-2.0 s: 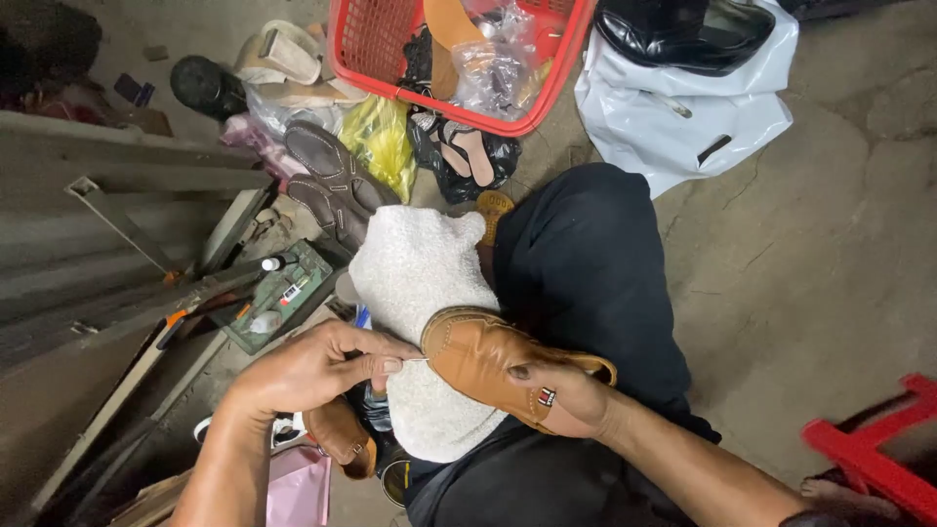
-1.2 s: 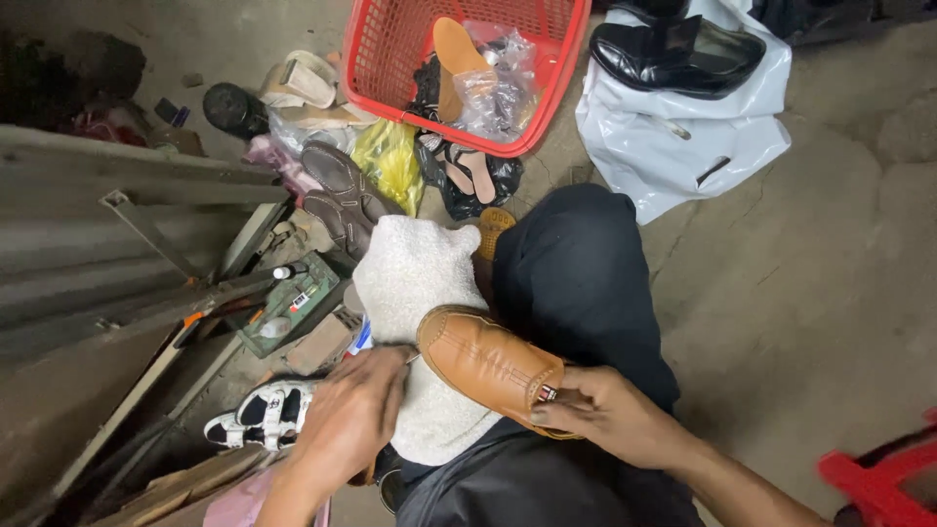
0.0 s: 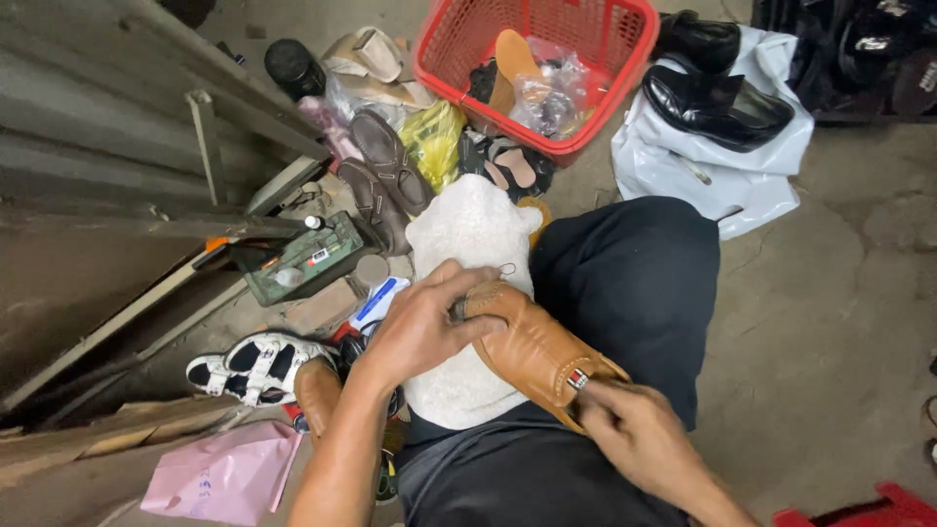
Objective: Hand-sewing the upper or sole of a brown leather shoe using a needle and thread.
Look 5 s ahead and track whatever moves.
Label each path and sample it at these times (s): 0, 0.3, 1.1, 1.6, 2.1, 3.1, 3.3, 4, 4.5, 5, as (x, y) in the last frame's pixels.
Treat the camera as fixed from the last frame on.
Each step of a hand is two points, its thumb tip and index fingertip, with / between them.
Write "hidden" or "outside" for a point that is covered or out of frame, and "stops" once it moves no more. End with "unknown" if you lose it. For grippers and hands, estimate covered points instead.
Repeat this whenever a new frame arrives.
tan leather slip-on shoe: (542, 356) (556, 367) (586, 328) (594, 323) (515, 320) (538, 325) (539, 326) (553, 281) (552, 282) (539, 288)
sewing awl with steel needle: (460, 307) (464, 310) (496, 284) (485, 261) (436, 283) (257, 361) (327, 322) (459, 249) (415, 234) (419, 234)
dark sewing thread: (504, 271) (507, 265) (515, 249) (478, 257) (440, 265) (447, 258) (396, 266) (481, 187) (462, 264) (467, 241)
left hand: (502, 328)/(500, 273) (509, 325)/(504, 273) (536, 279)/(529, 279) (531, 254)/(532, 238) (433, 274)/(436, 282) (273, 305)/(269, 328) (261, 281)/(245, 339) (497, 255)/(470, 216) (465, 228)/(461, 217) (457, 237)/(447, 233)
right hand: (598, 406)/(590, 408) (721, 422)/(716, 385) (557, 331)/(567, 230) (567, 331)/(597, 224) (469, 324)/(488, 219) (482, 310)/(487, 234) (484, 322)/(486, 231) (657, 363)/(629, 385) (766, 386)/(772, 377) (473, 271)/(478, 207)

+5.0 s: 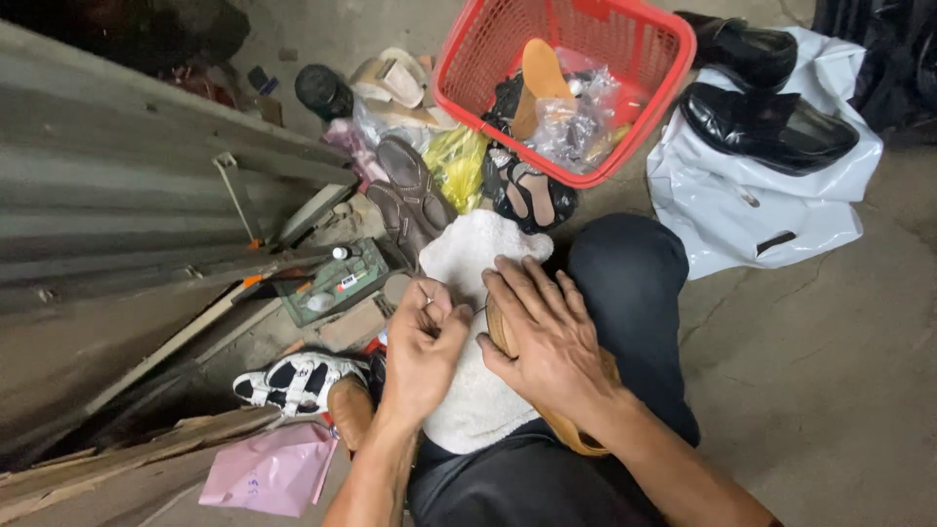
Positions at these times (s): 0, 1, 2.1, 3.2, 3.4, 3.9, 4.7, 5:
tan leather slip-on shoe: (545, 369) (580, 367) (563, 360) (563, 361) (563, 361) (563, 361) (564, 363) (550, 367)
sewing awl with steel needle: (427, 305) hidden (413, 324) (462, 317) (464, 319) (469, 324) (452, 332) (435, 351)
dark sewing thread: (476, 310) hidden (480, 287) (504, 301) (504, 302) (505, 299) (443, 314) (443, 314)
left hand: (465, 306)/(456, 303) (511, 293)/(522, 294) (446, 314)/(441, 288) (502, 305)/(499, 311) (502, 304)/(496, 313) (500, 304)/(502, 309) (463, 344)/(458, 316) (435, 385)/(434, 344)
right hand: (482, 339)/(486, 279) (518, 347)/(533, 256) (607, 416)/(625, 395) (663, 430)/(672, 441) (717, 452)/(718, 467) (663, 420)/(683, 455) (513, 341)/(550, 262) (500, 360)/(522, 269)

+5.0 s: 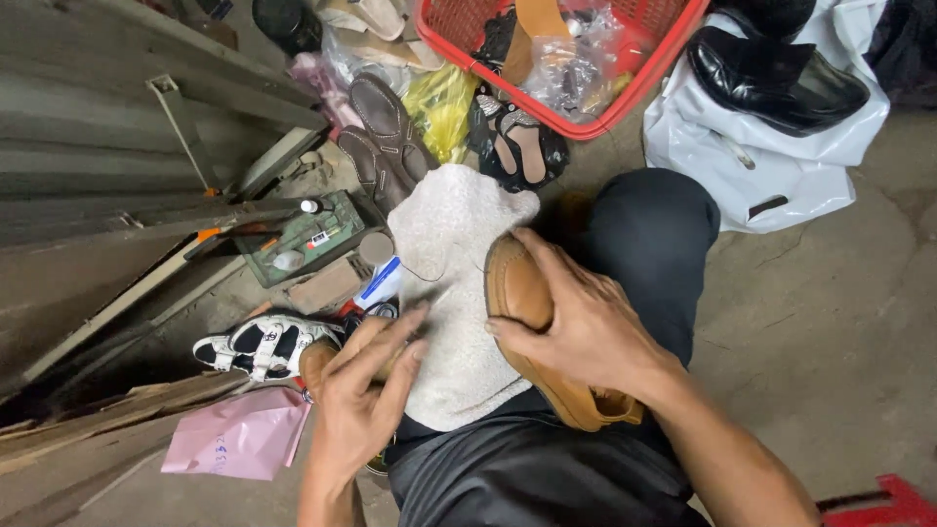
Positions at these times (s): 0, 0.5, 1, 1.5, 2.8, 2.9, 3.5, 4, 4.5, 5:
tan leather slip-on shoe: (548, 334) (540, 335) (533, 327) (526, 330) (530, 342) stops
sewing awl with steel needle: (422, 316) (441, 337) (436, 316) (430, 304) (428, 304) (425, 304) (433, 302) (430, 306) (422, 309) (431, 301)
left hand: (421, 354)/(421, 308) (414, 371)/(431, 338) (411, 355)/(429, 319) (395, 344)/(425, 313) (406, 324)/(426, 311) (404, 324)/(420, 315) (404, 324)/(425, 313) (407, 324)/(429, 314) (411, 329)/(431, 309) (412, 310)/(440, 304)
right hand: (494, 326)/(519, 226) (495, 353)/(501, 245) (484, 331)/(503, 235) (483, 315)/(500, 240) (582, 316)/(590, 255) (675, 356)/(667, 323) (626, 400)/(626, 359) (646, 466)/(622, 445) (587, 402)/(570, 403) (562, 355)/(518, 316)

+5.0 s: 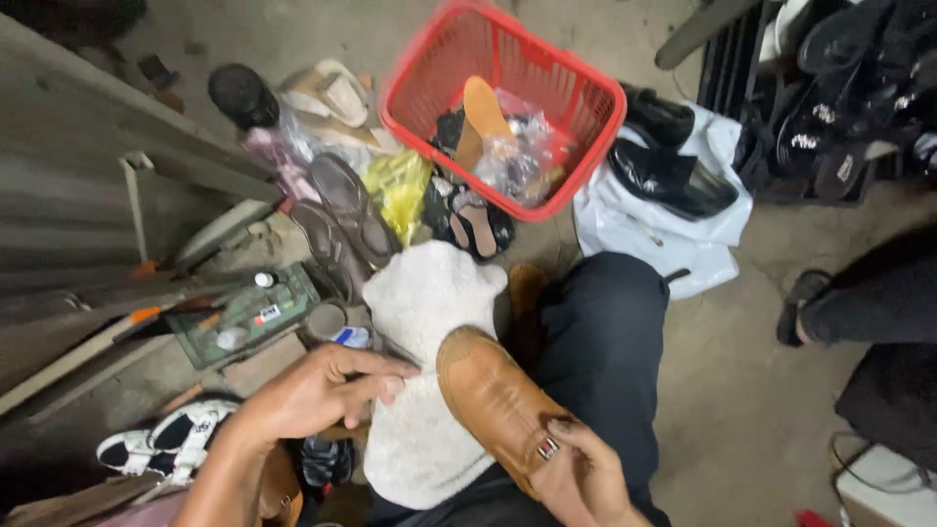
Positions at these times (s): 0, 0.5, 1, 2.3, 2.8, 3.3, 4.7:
tan leather slip-on shoe: (509, 413) (503, 406) (508, 410) (497, 395) (528, 402) (513, 403) (520, 407)
sewing awl with steel needle: (416, 375) (413, 367) (415, 359) (298, 366) (431, 354) (360, 407) hidden
dark sewing thread: hidden hidden hidden (387, 360) (431, 339) (422, 351) (432, 346)
left hand: (398, 385)/(422, 377) (399, 366)/(418, 372) (411, 359)/(429, 361) (337, 375)/(262, 396) (473, 377)/(443, 286) (398, 399)/(400, 377) (455, 381)/(460, 369)
right hand: (548, 420)/(500, 384) (539, 395)/(510, 394) (421, 496)/(401, 496) (546, 427)/(526, 427) (669, 436)/(654, 450) (452, 421)/(461, 332) (460, 406)/(464, 320)

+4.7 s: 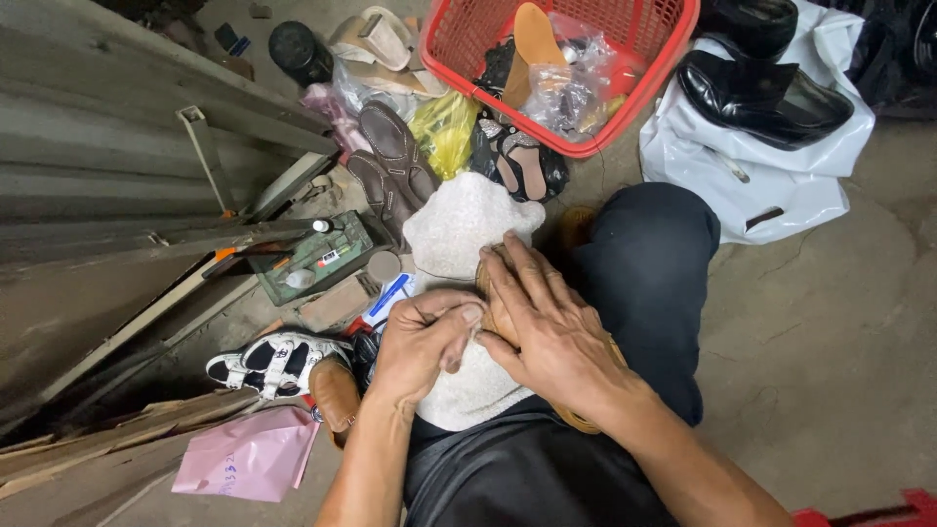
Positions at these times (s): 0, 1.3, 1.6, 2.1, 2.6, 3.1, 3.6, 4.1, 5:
tan leather slip-on shoe: (539, 340) (555, 331) (561, 323) (565, 309) (567, 316) (594, 325) (559, 332) (588, 330) (565, 331)
sewing awl with steel needle: hidden (392, 331) (464, 331) (427, 303) (491, 220) (448, 275) (416, 343) (427, 328) (254, 387)
dark sewing thread: (451, 277) (455, 267) (454, 279) (496, 245) (509, 214) (488, 234) (462, 258) (501, 282) (455, 301)
left hand: (476, 312)/(482, 302) (433, 310)/(434, 336) (511, 320)/(469, 343) (469, 294)/(465, 273) (503, 221)/(508, 203) (491, 255)/(508, 250) (452, 311)/(438, 344) (463, 312)/(468, 327) (281, 376)/(292, 393)
right hand: (483, 338)/(485, 252) (660, 432)/(643, 445) (705, 377)/(692, 382) (729, 355)/(763, 365) (501, 287)/(534, 188) (545, 320)/(542, 237) (500, 310)/(505, 236) (538, 326)/(541, 242) (634, 401)/(634, 331)

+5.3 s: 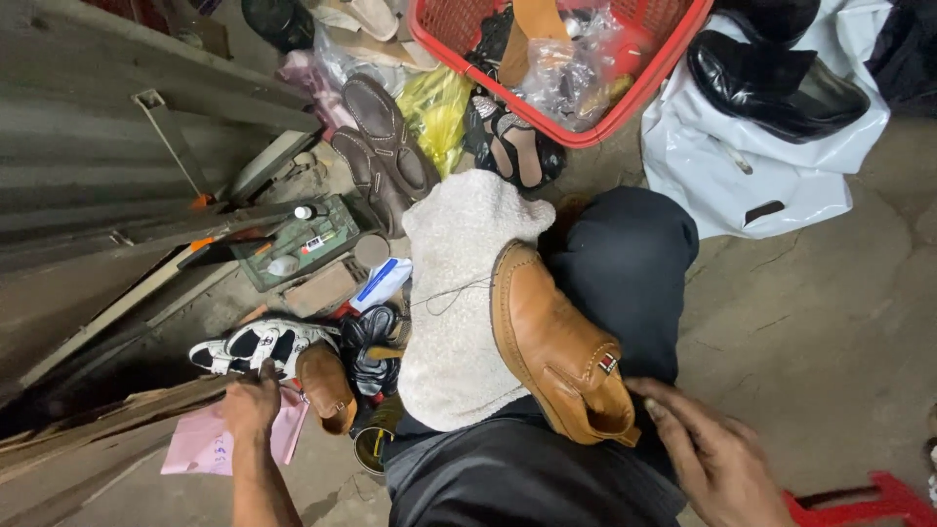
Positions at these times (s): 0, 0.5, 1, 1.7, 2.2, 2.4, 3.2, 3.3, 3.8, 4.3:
sewing awl with steel needle: (243, 375) (294, 333) (432, 326) hidden hidden hidden (440, 325) (465, 313) (471, 303) (467, 297)
dark sewing thread: (451, 294) (448, 291) (478, 283) (496, 285) (490, 290) (491, 289) (450, 277) stops
left hand: (270, 357)/(286, 403) (315, 315)/(289, 300) (462, 307)/(477, 289) (490, 291)/(499, 282) (478, 293)/(497, 289) (477, 286)/(498, 288) (447, 355)/(448, 318) (449, 354)/(460, 323) (442, 350)/(464, 309) (366, 346)/(460, 293)
right hand: (658, 419)/(634, 381) (694, 390)/(701, 352) (633, 400)/(641, 369) (698, 404)/(674, 394) (650, 384)/(631, 418) (647, 395)/(632, 422) (489, 330)/(521, 230) (496, 325)/(523, 226) (498, 317)/(522, 221) (515, 305)/(520, 227)

